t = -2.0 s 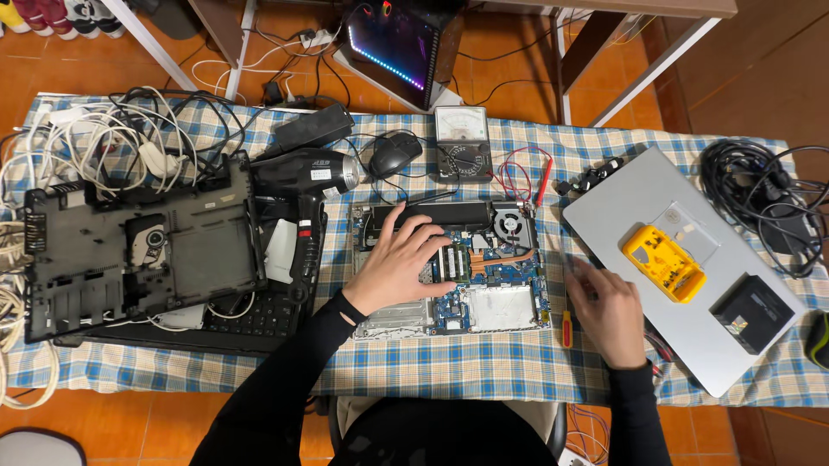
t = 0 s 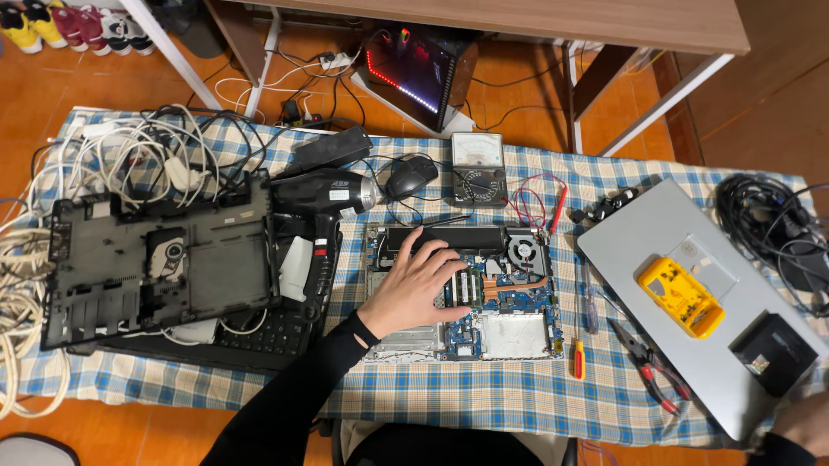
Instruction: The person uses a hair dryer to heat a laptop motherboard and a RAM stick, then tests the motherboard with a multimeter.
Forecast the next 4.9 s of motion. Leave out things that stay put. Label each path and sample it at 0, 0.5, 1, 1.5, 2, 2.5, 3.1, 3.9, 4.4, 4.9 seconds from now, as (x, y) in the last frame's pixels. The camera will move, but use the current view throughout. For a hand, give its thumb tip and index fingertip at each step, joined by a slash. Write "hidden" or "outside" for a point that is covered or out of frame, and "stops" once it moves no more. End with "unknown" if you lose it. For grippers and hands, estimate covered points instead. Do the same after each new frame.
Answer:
green RAM stick: (464, 289) (464, 289) (466, 281) (486, 270) (471, 267) (475, 267) (474, 273) (471, 256) (408, 206) (190, 247)
left hand: (470, 314)/(459, 264) (467, 315)/(458, 267) (472, 309)/(463, 261) (481, 279)/(494, 258) (453, 254)/(474, 256) (472, 284)/(472, 246) (467, 278)/(472, 268) (462, 269)/(463, 260) (402, 218)/(405, 205) (177, 263)/(195, 264)

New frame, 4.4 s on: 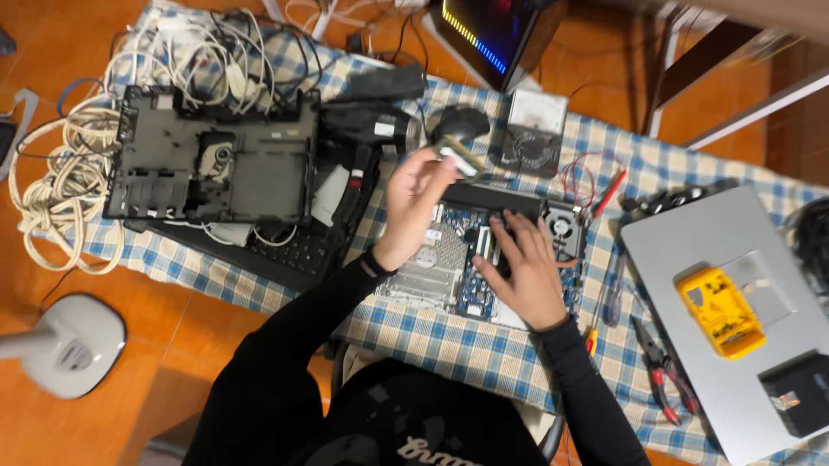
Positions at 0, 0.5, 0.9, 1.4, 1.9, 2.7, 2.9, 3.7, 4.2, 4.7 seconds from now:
green RAM stick: (460, 158) (251, 155) (193, 171) (221, 179) (311, 171) (426, 162) (430, 168) (428, 165) (418, 162) (430, 167)
black hair dryer: (369, 126) (369, 126) (369, 126) (397, 138) (493, 203) (585, 217) (585, 222) (580, 232) (577, 227) (571, 228)
left hand: (451, 169)/(457, 157) (235, 167)/(251, 173) (168, 189)/(184, 183) (198, 192)/(210, 185) (285, 187)/(296, 190) (412, 169)/(411, 162) (419, 172)/(421, 172) (430, 190)/(412, 141) (412, 173)/(427, 152) (405, 163)/(435, 146)
right hand: (475, 260)/(496, 218) (469, 279)/(488, 234) (358, 178)/(374, 197) (379, 175)/(408, 172) (478, 264)/(479, 257) (543, 258)/(544, 256) (527, 244)/(527, 240) (532, 252)/(532, 245) (541, 266)/(536, 260) (535, 266)/(531, 263)

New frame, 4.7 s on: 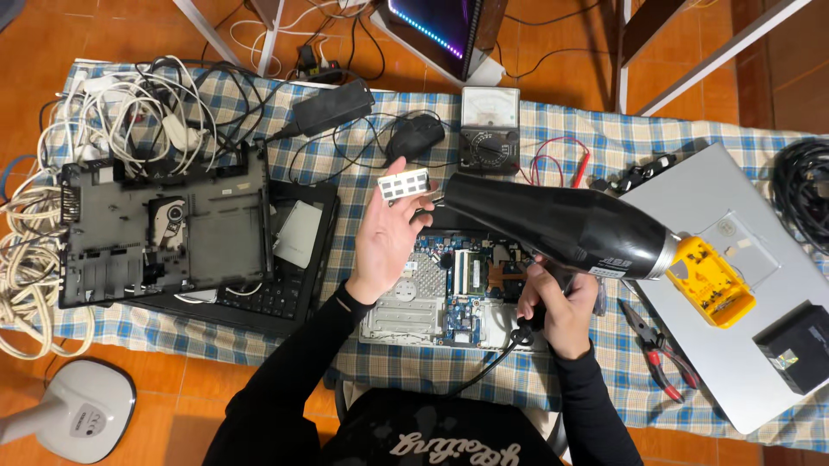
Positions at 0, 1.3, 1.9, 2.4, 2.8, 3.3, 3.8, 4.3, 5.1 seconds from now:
green RAM stick: (404, 184) (412, 198) (412, 198) (413, 197) (398, 194) (399, 183) (408, 187) (421, 202) (407, 190)
left hand: (375, 190)/(405, 161) (399, 211)/(421, 177) (399, 214)/(419, 179) (399, 214)/(417, 178) (372, 200)/(409, 172) (396, 205)/(380, 162) (420, 211)/(399, 188) (428, 219)/(411, 185) (401, 201)/(399, 172)

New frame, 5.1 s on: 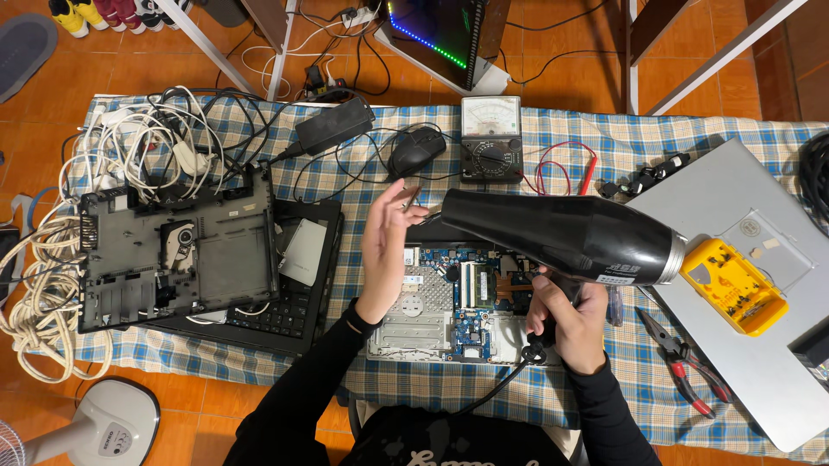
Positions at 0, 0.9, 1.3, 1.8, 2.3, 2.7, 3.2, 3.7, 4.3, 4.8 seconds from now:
green RAM stick: (411, 201) (410, 202) (411, 206) (409, 210) (409, 212) (400, 208) (407, 217) (396, 189) (92, 327) (158, 308)
black hair dryer: (567, 237) (562, 237) (568, 232) (563, 237) (559, 238) (564, 235) (564, 235) (563, 229) (439, 178) (353, 168)
left hand: (405, 212)/(403, 183) (404, 218)/(411, 181) (407, 223)/(414, 185) (404, 229)/(418, 186) (394, 230)/(418, 189) (371, 212)/(410, 183) (380, 207)/(408, 199) (398, 204)/(396, 180) (108, 334)/(50, 345) (156, 316)/(129, 332)
right hand: (542, 282)/(535, 273) (539, 283)/(533, 275) (545, 280)/(539, 271) (540, 284)/(534, 274) (537, 287)/(531, 275) (540, 283)/(535, 272) (542, 284)/(536, 273) (542, 281)/(535, 279) (433, 230)/(438, 241) (349, 200)/(352, 210)

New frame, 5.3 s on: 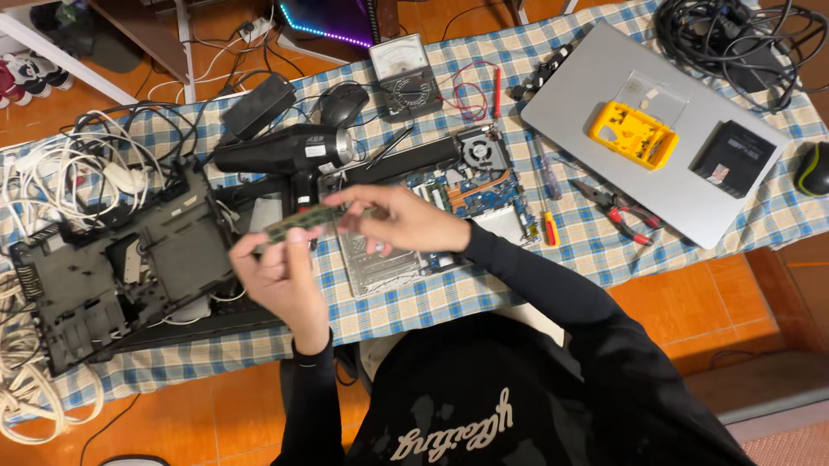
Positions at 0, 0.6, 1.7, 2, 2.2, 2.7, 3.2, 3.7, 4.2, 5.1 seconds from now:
green RAM stick: (301, 224) (424, 203) (383, 148) (379, 148) (383, 145) (386, 145) (396, 150) (409, 160) (412, 164) (423, 176)
black multimeter probe: (387, 148) (387, 148) (387, 148) (387, 148) (387, 148) (387, 148) (387, 148) (387, 148) (387, 148) (380, 132)
left hand: (298, 236)/(289, 235) (416, 214)/(414, 208) (376, 157)/(367, 142) (372, 161)/(369, 154) (374, 155)/(368, 142) (376, 152)/(376, 147) (386, 159)/(382, 146) (405, 168)/(400, 152) (394, 157)/(387, 146) (389, 143)/(390, 130)
right hand: (354, 228)/(328, 203) (447, 206)/(440, 202) (438, 169)/(431, 150) (439, 171)/(432, 151) (440, 170)/(432, 151) (446, 169)/(442, 153) (446, 172)/(444, 159) (450, 177)/(449, 163) (451, 173)/(450, 160) (480, 108)/(503, 105)

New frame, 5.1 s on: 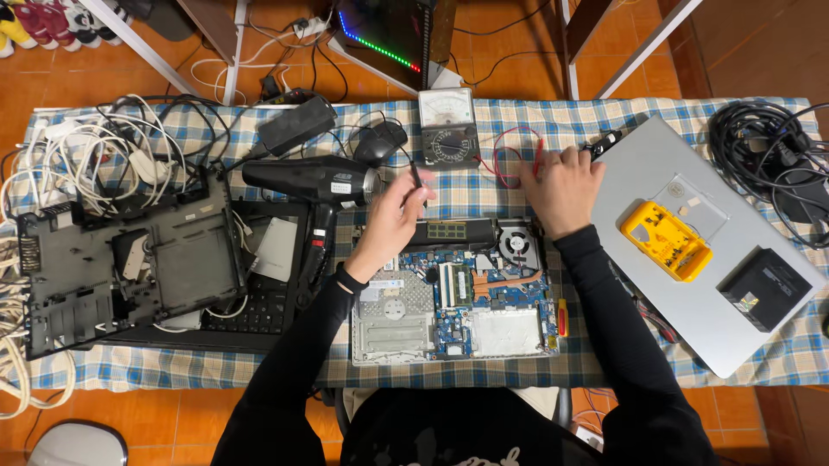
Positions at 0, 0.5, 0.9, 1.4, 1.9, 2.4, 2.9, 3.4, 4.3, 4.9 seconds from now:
red multimeter probe: (538, 158) (545, 141) (518, 194) (516, 200) (501, 206) (490, 211) (489, 216) stops
black multimeter probe: (417, 180) (423, 185) (430, 190) (432, 192) (434, 191) (431, 198) stops
left hand: (425, 193)/(428, 179) (435, 199)/(436, 189) (439, 203)/(440, 194) (444, 206)/(440, 194) (446, 209)/(438, 198) stops
right hand: (521, 166)/(545, 166) (545, 148)/(544, 158) (500, 197)/(508, 197) (487, 208)/(497, 206) (473, 220)/(484, 217) (467, 227)/(475, 221) stops

